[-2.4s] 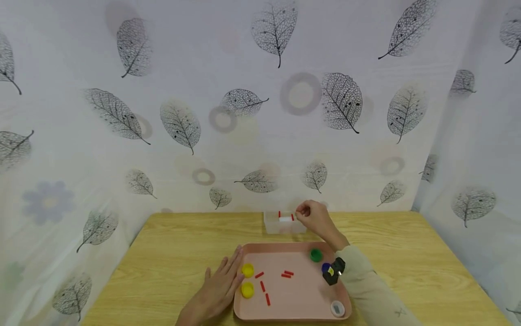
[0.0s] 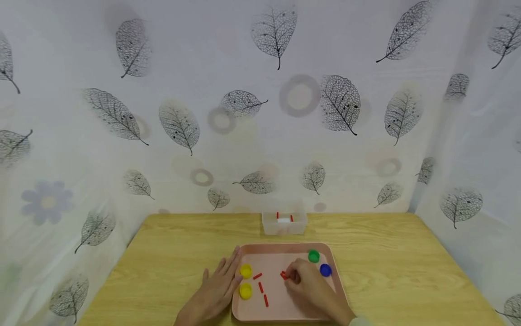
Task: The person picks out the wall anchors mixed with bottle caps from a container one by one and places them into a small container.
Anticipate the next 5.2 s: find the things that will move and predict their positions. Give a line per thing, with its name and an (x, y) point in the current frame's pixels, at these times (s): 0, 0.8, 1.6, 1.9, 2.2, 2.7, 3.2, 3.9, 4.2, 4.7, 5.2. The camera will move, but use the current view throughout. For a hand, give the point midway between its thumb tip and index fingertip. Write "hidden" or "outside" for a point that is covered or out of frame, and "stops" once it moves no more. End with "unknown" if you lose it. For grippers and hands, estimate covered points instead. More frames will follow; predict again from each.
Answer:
red wall anchor: (284, 276) (284, 274) (297, 251) (296, 238) (295, 229) (291, 217) (290, 213) hidden hidden hidden hidden
right hand: (284, 281) (288, 277) (301, 255) (301, 242) (298, 233) (295, 220) (292, 216) (292, 216) (292, 218) (293, 232) (295, 246)

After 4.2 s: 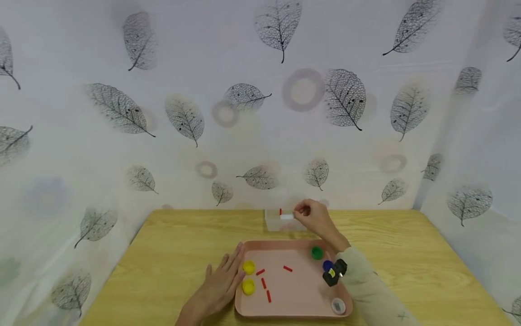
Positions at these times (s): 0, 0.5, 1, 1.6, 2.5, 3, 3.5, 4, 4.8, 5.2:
red wall anchor: (287, 268) (287, 268) (287, 268) (287, 268) (288, 267) (288, 268) (294, 256) (296, 234) (290, 208) (288, 208)
right hand: (294, 213) (295, 227) (296, 240) (295, 260) (290, 270) (290, 272) (297, 259) (299, 238) (293, 212) (290, 210)

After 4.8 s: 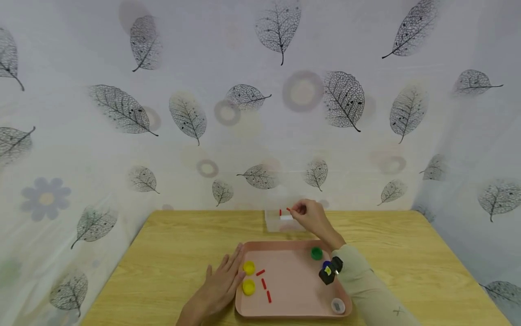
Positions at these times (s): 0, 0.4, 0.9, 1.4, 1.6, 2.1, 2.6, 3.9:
red wall anchor: (269, 297) (269, 297) (269, 297) (269, 297) (269, 297) (269, 297) (269, 297) (261, 284)
right hand: (291, 213) (289, 212) (288, 210) (288, 210) (289, 214) (288, 228) (281, 254) (261, 288)

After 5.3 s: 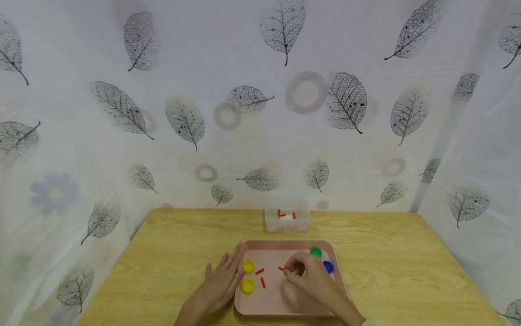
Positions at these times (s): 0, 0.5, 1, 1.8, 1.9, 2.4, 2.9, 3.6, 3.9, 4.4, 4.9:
red wall anchor: (282, 269) (292, 234) (291, 218) (288, 208) (288, 208) hidden hidden hidden hidden hidden hidden
right hand: (284, 273) (295, 238) (294, 222) (290, 211) (291, 212) (291, 212) (292, 218) (286, 243) (280, 253) (269, 269) (265, 283)

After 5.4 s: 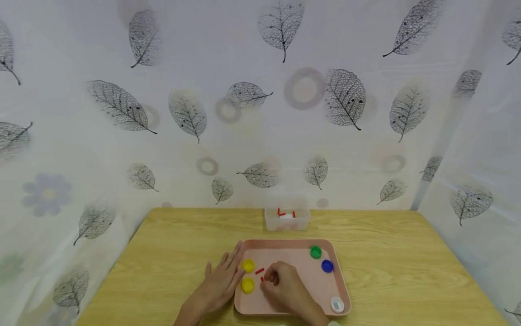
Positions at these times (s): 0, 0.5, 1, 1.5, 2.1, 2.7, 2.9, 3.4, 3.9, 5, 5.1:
red wall anchor: (262, 281) (256, 268) (255, 270) (255, 270) (260, 261) (271, 244) (275, 234) (280, 214) (283, 205) hidden hidden
right hand: (264, 284) (258, 273) (258, 273) (257, 273) (263, 264) (274, 247) (277, 237) (283, 218) (285, 208) stops

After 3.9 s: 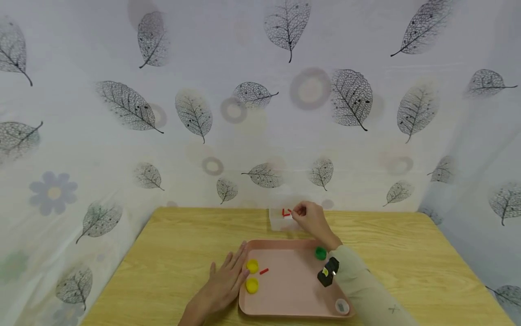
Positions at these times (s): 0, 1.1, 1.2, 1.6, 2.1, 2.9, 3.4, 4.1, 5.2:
right hand: (293, 214) (293, 210) (293, 211) (292, 214) (292, 231) (278, 250) (271, 260) (268, 265) (268, 269)

